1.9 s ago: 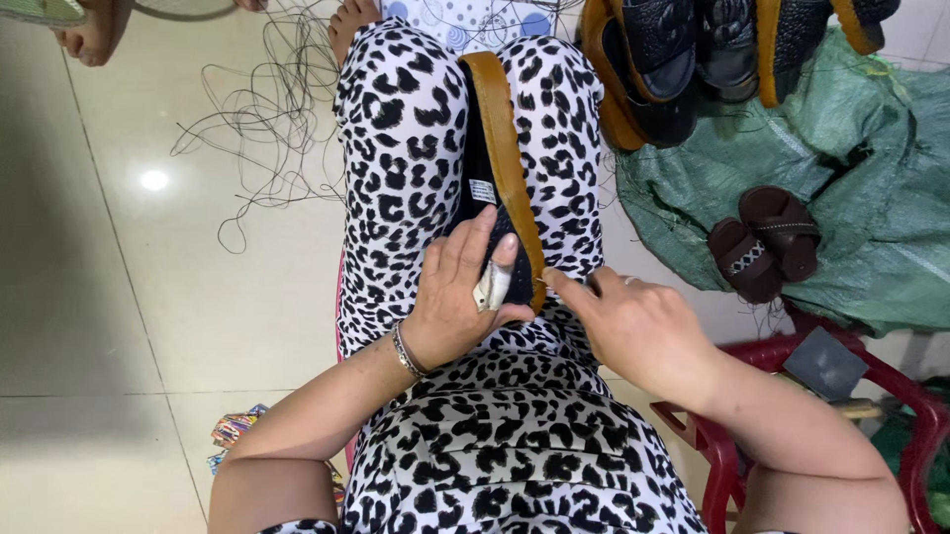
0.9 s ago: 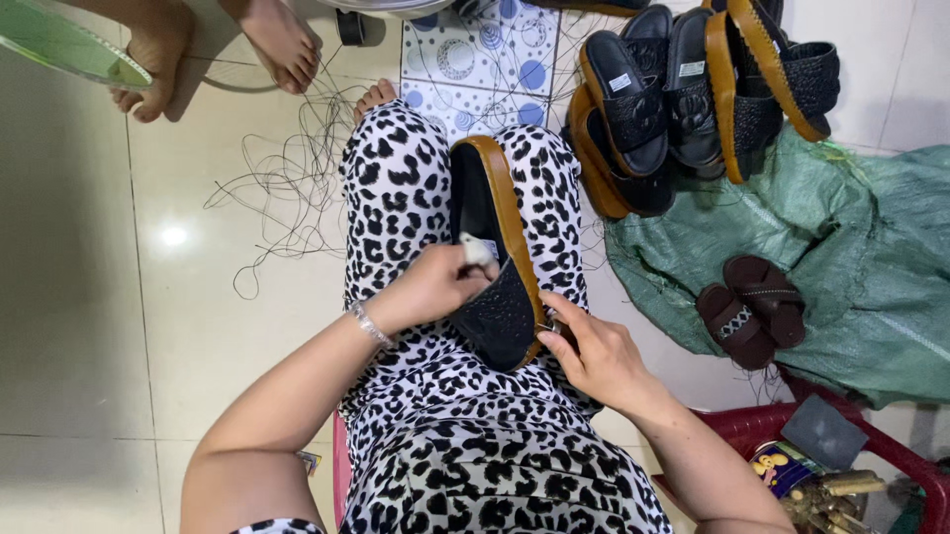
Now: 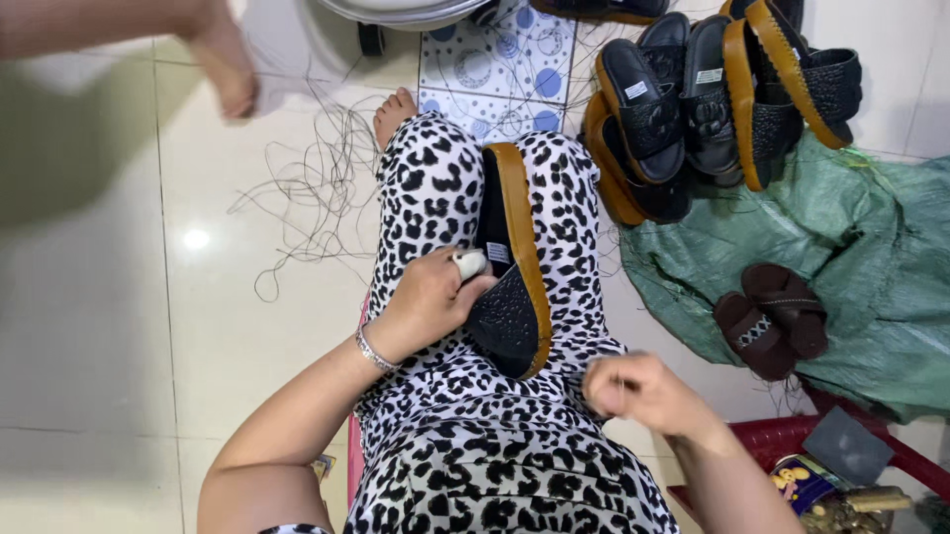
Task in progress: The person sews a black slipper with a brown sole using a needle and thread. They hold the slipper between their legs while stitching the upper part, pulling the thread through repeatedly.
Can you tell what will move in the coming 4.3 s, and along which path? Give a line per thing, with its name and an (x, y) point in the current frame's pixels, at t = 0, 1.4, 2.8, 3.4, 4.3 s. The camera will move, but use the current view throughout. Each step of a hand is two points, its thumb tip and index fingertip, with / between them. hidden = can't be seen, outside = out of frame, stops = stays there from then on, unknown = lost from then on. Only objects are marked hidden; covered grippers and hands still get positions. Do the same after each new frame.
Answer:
sewing awl needle with wooden handle: (623, 386) (602, 375) (549, 330) (560, 331) (613, 327)
black sewing thread: hidden (414, 281) hidden hidden (575, 323)
left hand: (494, 280)/(486, 282) (272, 237)/(328, 243) (542, 349)/(532, 276) (503, 293)/(504, 289) (470, 280)/(456, 282)
right hand: (592, 396)/(603, 410) (576, 380)/(566, 375) (555, 342)/(551, 325) (552, 343)/(551, 313) (619, 325)/(605, 319)

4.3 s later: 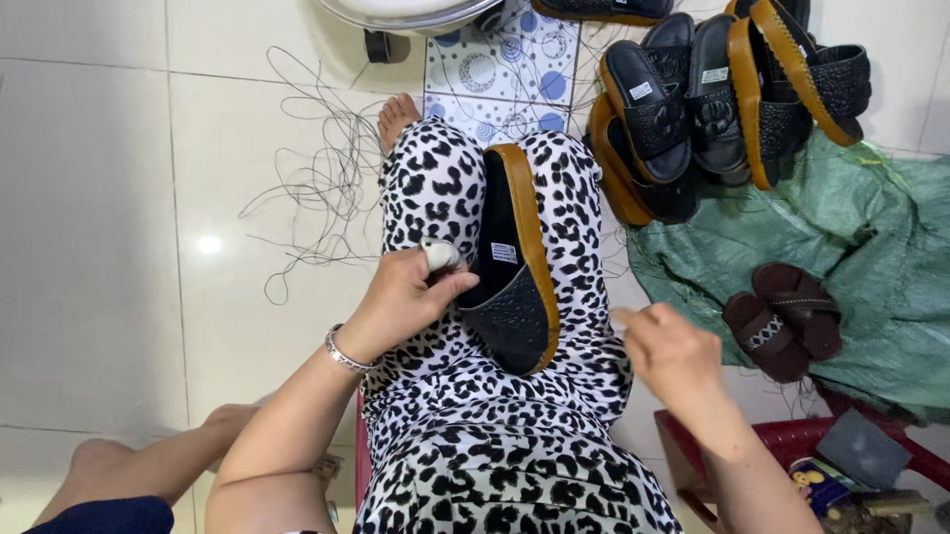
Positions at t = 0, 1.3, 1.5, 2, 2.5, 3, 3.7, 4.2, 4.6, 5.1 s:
sewing awl needle with wooden handle: (620, 329) (601, 365) (584, 365) (593, 349) (592, 340) (542, 328) (561, 334) (553, 327) (557, 331) (575, 346)
black sewing thread: (582, 326) (427, 299) (413, 292) hidden hidden hidden (488, 313) (444, 328) hidden hidden
left hand: (476, 283)/(462, 285) (321, 236)/(362, 269) (324, 214)/(354, 246) (518, 366)/(494, 263) (542, 365)/(529, 284) (539, 350)/(521, 279) (474, 311)/(476, 306) (431, 348)/(428, 351) (493, 298)/(496, 280) (510, 317)/(499, 330)
right hand: (626, 328)/(612, 321) (571, 365)/(554, 380) (596, 315)/(589, 358) (607, 351)/(575, 316) (607, 357)/(565, 334) (550, 336)/(538, 316) (553, 344)/(551, 317) (546, 340)/(550, 315) (549, 340)/(551, 308) (582, 362)/(562, 333)

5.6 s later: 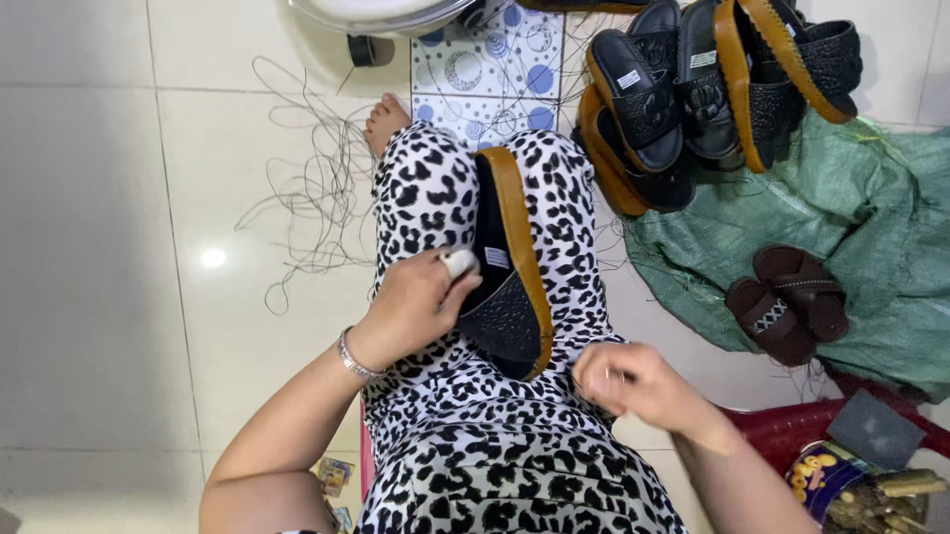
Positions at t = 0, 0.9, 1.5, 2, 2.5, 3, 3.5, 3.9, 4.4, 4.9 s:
black slipper with brown sole: (509, 263) (500, 261) (500, 261) (500, 261) (500, 261) (505, 250) (499, 248) (490, 256) (490, 256) (500, 256)
sewing awl needle with wooden handle: (616, 377) (816, 331) (618, 335) (570, 358) (663, 305) (582, 327) (551, 322) stops
black sewing thread: hidden (400, 278) (448, 314) (398, 296) hidden hidden hidden (479, 313) (444, 318) (512, 328)
left hand: (481, 280)/(459, 289) (344, 227)/(324, 216) (415, 347)/(438, 338) (258, 229)/(315, 252) (338, 233)/(290, 206) (535, 362)/(520, 282) (517, 365)/(505, 263) (466, 317)/(468, 313) (433, 327)/(438, 322) (495, 299)/(497, 296)
right hand: (588, 380)/(582, 396) (868, 298)/(877, 281) (593, 325)/(579, 293) (592, 329)/(560, 374) (655, 289)/(657, 254) (587, 342)/(554, 325) (548, 333)/(549, 308) stops

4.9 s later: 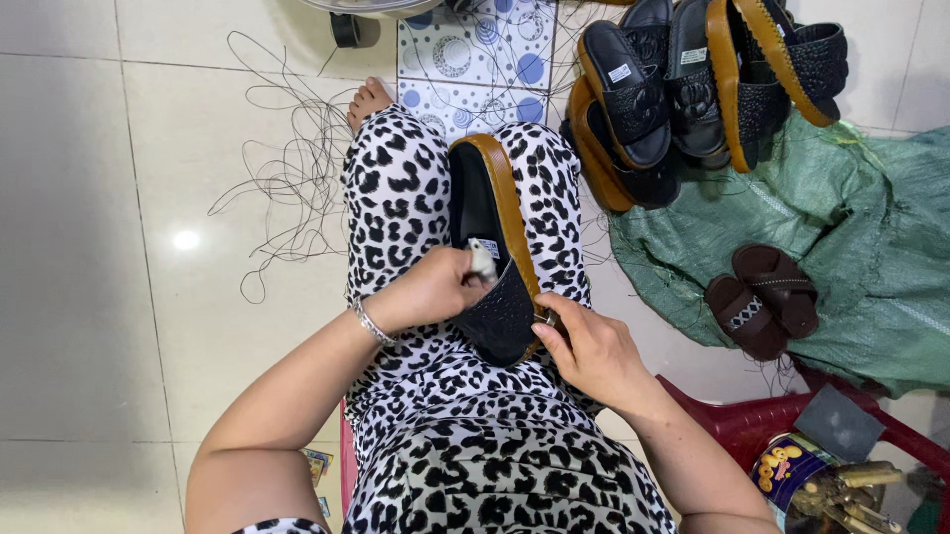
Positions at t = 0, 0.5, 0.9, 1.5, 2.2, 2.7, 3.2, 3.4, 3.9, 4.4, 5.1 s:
sewing awl needle with wooden handle: (546, 317) (636, 354) (607, 379) (856, 343) (581, 368) (608, 335) (574, 325) (572, 325) (543, 324) (546, 317) (562, 337)
black sewing thread: (509, 323) (574, 334) (557, 361) (360, 274) (429, 297) (402, 290) hidden hidden hidden (431, 312) (523, 327)
left hand: (490, 292)/(491, 289) (485, 278)/(486, 281) (475, 276)/(459, 275) (276, 207)/(258, 213) (354, 309)/(394, 306) (298, 214)/(338, 261) (509, 380)/(494, 267) (513, 374)/(502, 274) (519, 354)/(513, 280) (407, 318)/(417, 310) (483, 332)/(478, 336)
right hand: (538, 330)/(541, 300) (613, 366)/(600, 323) (571, 391)/(567, 399) (896, 290)/(878, 283) (554, 366)/(539, 364) (612, 297)/(612, 338) (580, 338)/(550, 319) (580, 338)/(544, 321) (553, 332)/(539, 313) (540, 332)/(536, 298) (575, 353)/(556, 320)

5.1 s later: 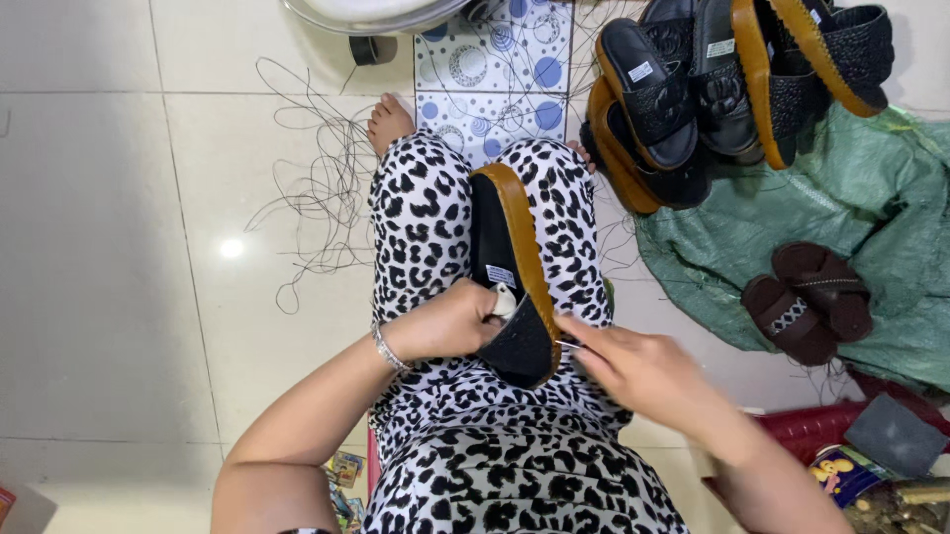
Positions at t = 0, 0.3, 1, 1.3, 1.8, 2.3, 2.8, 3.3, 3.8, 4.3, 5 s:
black slipper with brown sole: (514, 276) (507, 270) (506, 261) (506, 261) (506, 261) (506, 261) (514, 256) (511, 257) (509, 262) (516, 264) (513, 257)
sewing awl needle with wooden handle: (573, 347) (657, 347) (594, 339) (906, 358) (613, 360) (616, 332) (592, 333) (548, 330) (556, 329) (666, 352) (572, 335)
black sewing thread: (533, 337) (578, 344) (437, 304) (398, 299) (461, 302) (428, 306) hidden hidden hidden (593, 340) hidden
left hand: (494, 342)/(489, 346) (490, 297)/(479, 300) (412, 276)/(397, 294) (345, 251)/(342, 252) (386, 313)/(428, 310) (332, 236)/(365, 276) (516, 359)/(488, 303) (524, 350)/(497, 306) (497, 315)/(493, 309) (504, 300)/(511, 279) (502, 303)/(492, 301)
right hand: (586, 364)/(567, 330) (630, 357)/(612, 346) (573, 326)/(568, 322) (938, 301)/(931, 329) (585, 353)/(576, 340) (609, 292)/(605, 305) (594, 347)/(558, 330) (556, 338)/(553, 327) (552, 340)/(554, 316) (663, 362)/(647, 329) (583, 348)/(576, 337)

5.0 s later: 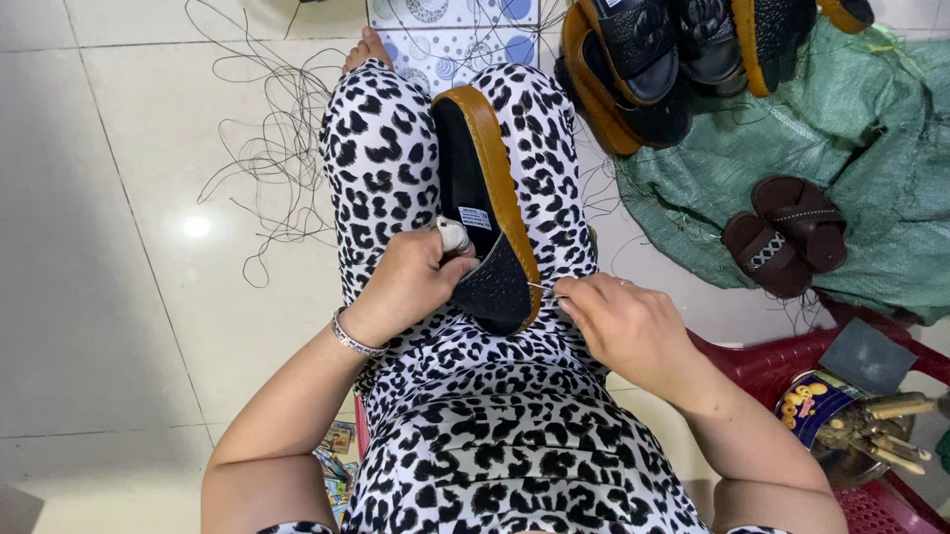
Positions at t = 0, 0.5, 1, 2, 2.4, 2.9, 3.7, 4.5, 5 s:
sewing awl needle with wooden handle: (555, 291) (545, 291) (585, 315) (757, 250) (586, 323) (650, 257) (591, 288) (566, 286) (526, 285)
black sewing thread: hidden hidden (548, 308) (612, 264) (418, 277) (371, 264) hidden hidden hidden
left hand: (479, 264)/(468, 262) (478, 281)/(488, 277) (428, 232)/(421, 234) (446, 302)/(427, 262) (300, 263)/(352, 279) (284, 209)/(298, 225) (521, 339)/(497, 248) (523, 324)/(506, 251) (500, 329)/(478, 239)
right hand: (568, 304)/(560, 292) (561, 303)/(552, 287) (569, 304)/(567, 303) (787, 218)/(803, 189) (553, 320)/(544, 323) (635, 210)/(641, 181) (585, 296)/(559, 268) (577, 303)/(542, 284) (524, 296)/(520, 272)

